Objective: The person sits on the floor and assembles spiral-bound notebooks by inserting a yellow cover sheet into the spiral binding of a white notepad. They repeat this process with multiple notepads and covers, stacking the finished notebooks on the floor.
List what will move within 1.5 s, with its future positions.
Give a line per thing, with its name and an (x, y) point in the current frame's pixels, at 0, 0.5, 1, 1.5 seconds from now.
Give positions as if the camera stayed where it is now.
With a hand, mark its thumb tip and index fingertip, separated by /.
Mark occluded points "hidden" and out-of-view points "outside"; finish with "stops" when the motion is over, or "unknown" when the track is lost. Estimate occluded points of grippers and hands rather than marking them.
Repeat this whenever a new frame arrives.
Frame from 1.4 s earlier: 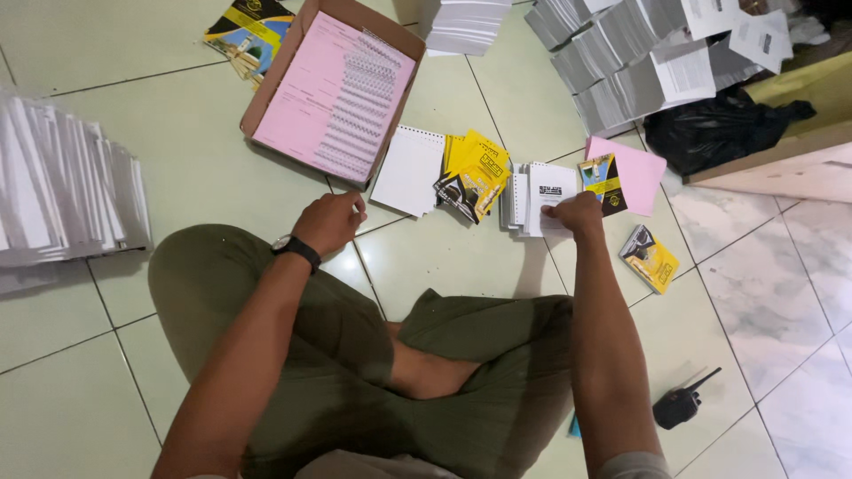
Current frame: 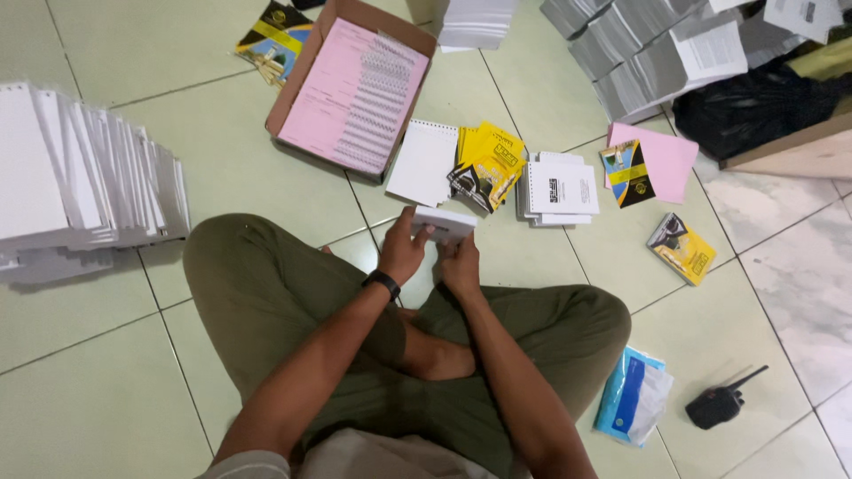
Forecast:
white notepad with black logo: (443, 224) (450, 222) (431, 197) (383, 181)
yellow and black cover sheet: (487, 174) (487, 174) (487, 174) (485, 156)
left hand: (431, 227)/(421, 212) (428, 227)/(427, 212) (425, 192)/(407, 170) (384, 167)/(383, 159)
right hand: (450, 241)/(457, 223) (456, 241)/(454, 233) (443, 231)/(450, 204) (488, 193)/(484, 192)

